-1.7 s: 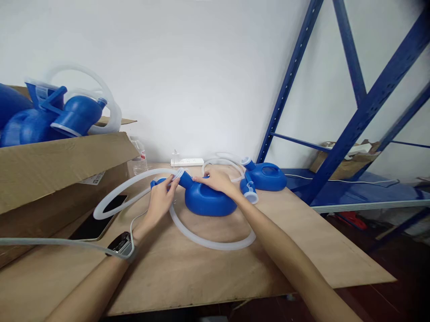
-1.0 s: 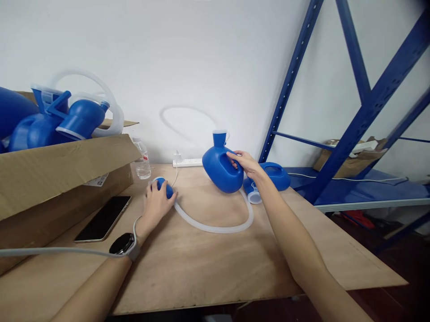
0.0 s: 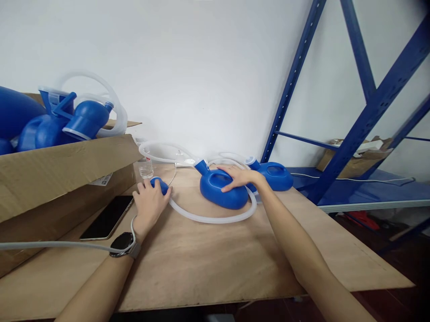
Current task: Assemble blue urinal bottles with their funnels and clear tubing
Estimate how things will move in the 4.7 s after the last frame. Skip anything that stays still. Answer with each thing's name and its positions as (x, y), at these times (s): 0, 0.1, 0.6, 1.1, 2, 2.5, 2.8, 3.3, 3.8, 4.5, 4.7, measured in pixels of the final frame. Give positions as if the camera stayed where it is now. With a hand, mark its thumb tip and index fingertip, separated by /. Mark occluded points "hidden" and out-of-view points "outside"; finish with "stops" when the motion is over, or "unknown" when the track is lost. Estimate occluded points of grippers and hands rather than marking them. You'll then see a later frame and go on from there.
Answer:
blue urinal bottle: (223, 190) (224, 190) (224, 189) (224, 189) (242, 169) (253, 169) stops
small blue funnel: (160, 186) (158, 187) (178, 183) (190, 182) (218, 171) stops
clear corrugated tube: (216, 220) (216, 220) (217, 223) (237, 245) (247, 181) (261, 183) stops
blue urinal bottle: (275, 176) (275, 176) (275, 176) (288, 180) (269, 159) (234, 186) (210, 198) (213, 195) (213, 200) (220, 203) (221, 202)
blue funnel with handle: (253, 188) (253, 188) (253, 188) (267, 188) (293, 166) (220, 200) (185, 248) (187, 234) stops
clear corrugated tube: (228, 157) (228, 157) (228, 157) (235, 163) (301, 79) (185, 114) (143, 175) (151, 184) (146, 181) (142, 185) (148, 178)
translucent funnel lid with strap: (258, 197) (258, 197) (258, 197) (271, 197) (300, 187) (226, 224) (181, 285) (184, 259) stops
left hand: (169, 187)/(160, 184) (171, 189)/(159, 184) (177, 192)/(174, 176) (218, 216)/(208, 190) (239, 182)/(237, 179) (193, 191)/(190, 179) unknown
right hand: (221, 188)/(215, 168) (228, 190)/(222, 166) (246, 170)/(258, 154) (263, 175)/(264, 155) (294, 144)/(294, 136) (226, 163)/(220, 160) (206, 175)/(196, 172) (201, 181)/(192, 175) (199, 175)/(195, 170) (188, 192)/(193, 176) (186, 191)/(195, 170)

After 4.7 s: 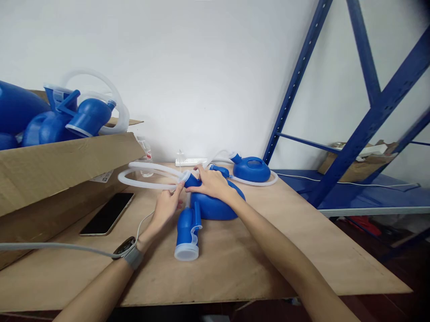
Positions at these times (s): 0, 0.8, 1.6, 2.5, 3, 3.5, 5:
blue urinal bottle: (219, 202) (211, 207) (212, 203) (212, 205) (228, 196) stops
blue funnel with handle: (188, 230) (188, 230) (188, 230) (188, 230) (177, 232) (188, 227) (178, 213)
clear corrugated tube: (148, 175) (143, 187) (137, 191) (141, 192) (146, 196) stops
translucent funnel lid with strap: (186, 253) (186, 253) (186, 253) (186, 253) (186, 253) (187, 244) hidden
left hand: (184, 182)/(183, 191) (181, 183)/(180, 174) (182, 184)/(181, 185) (186, 186)/(176, 196) (192, 199)/(184, 210) (197, 200)/(196, 206) (175, 184)/(175, 197)
right hand: (185, 189)/(195, 169) (180, 196)/(184, 171) (183, 195)/(186, 171) (183, 199)/(186, 182) (191, 205)/(192, 191) (188, 229)/(185, 208) (194, 232)/(196, 227)

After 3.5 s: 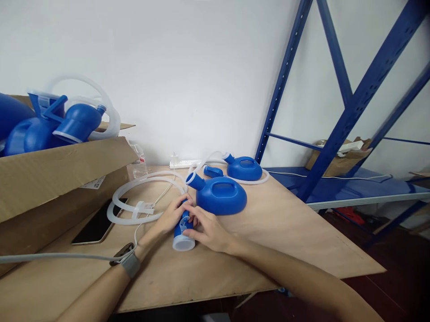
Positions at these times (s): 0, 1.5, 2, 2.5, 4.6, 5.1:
blue funnel with handle: (184, 228) (173, 215) (179, 218) (170, 215) (185, 221) (191, 210)
translucent funnel lid with strap: (183, 243) hidden (213, 225) stops
white funnel rim ring: hidden (175, 228) (183, 231) (171, 265) (185, 235) (194, 220)
left hand: (193, 201)/(191, 207) (169, 187)/(170, 200) (176, 191)/(180, 202) (169, 188)/(172, 201) unknown
right hand: (184, 231)/(181, 210) (191, 233)/(192, 228) (183, 244)/(172, 242) (181, 281)/(183, 284) (183, 243)/(177, 231) (193, 237)/(199, 188)

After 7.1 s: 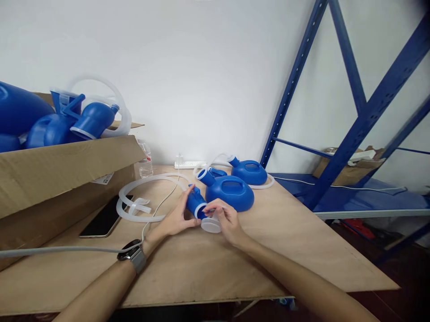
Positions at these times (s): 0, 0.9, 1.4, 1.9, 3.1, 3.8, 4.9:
blue funnel with handle: (197, 203) (208, 212) (208, 214) (205, 223) (201, 212) (200, 215) (202, 219)
translucent funnel lid with strap: (211, 224) (215, 225) (212, 227) (207, 237) (203, 226) (201, 227) (206, 235)
left hand: (200, 219)/(193, 184) (217, 242)/(202, 191) (212, 236)/(207, 193) (213, 242)/(213, 204) (212, 232)/(201, 190) (201, 203)/(205, 194) (203, 207)/(204, 195)
right hand: (216, 204)/(203, 211) (223, 195)/(215, 198) (219, 204)/(206, 197) (208, 207)/(192, 205) (208, 207)/(208, 214) (205, 209)/(204, 213) (199, 220)/(205, 214)

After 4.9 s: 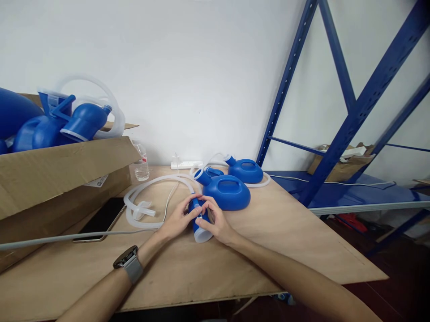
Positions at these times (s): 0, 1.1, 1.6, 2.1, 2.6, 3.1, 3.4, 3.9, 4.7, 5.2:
left hand: (200, 206)/(202, 195) (202, 215)/(200, 189) (203, 212)/(202, 192) (205, 212)/(203, 193) (206, 213)/(205, 195) (204, 217)/(205, 196) (202, 217)/(203, 189) (203, 218)/(204, 192) (202, 209)/(202, 190) (201, 207)/(200, 189)
right hand: (197, 220)/(202, 214) (191, 249)/(188, 207) (197, 211)/(189, 212) (199, 206)/(191, 209) (200, 204)/(193, 209) (199, 203)/(197, 218) (198, 205)/(189, 210) (198, 209)/(191, 212) (197, 215)/(195, 205) (198, 215)/(195, 202)

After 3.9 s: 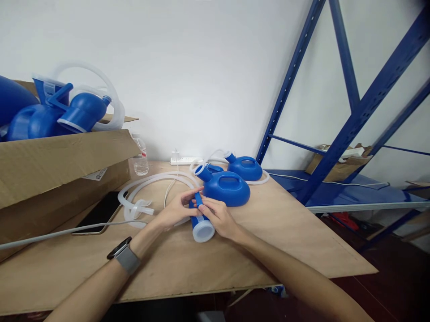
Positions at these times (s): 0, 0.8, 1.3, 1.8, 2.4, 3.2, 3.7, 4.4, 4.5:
left hand: (203, 213)/(204, 188) (202, 205)/(202, 185) (201, 202)/(200, 185) (200, 199)/(201, 185) (201, 206)/(202, 189) (200, 206)/(202, 191) (200, 205)/(200, 193) (202, 206)/(204, 196) (201, 207)/(205, 198)
right hand: (199, 205)/(191, 208) (197, 210)/(195, 201) (199, 210)/(195, 198) (199, 207)/(195, 199) (198, 212)/(193, 201) (197, 211)/(192, 201) (198, 213)/(191, 203) (197, 217)/(194, 209) (197, 219)/(194, 212)

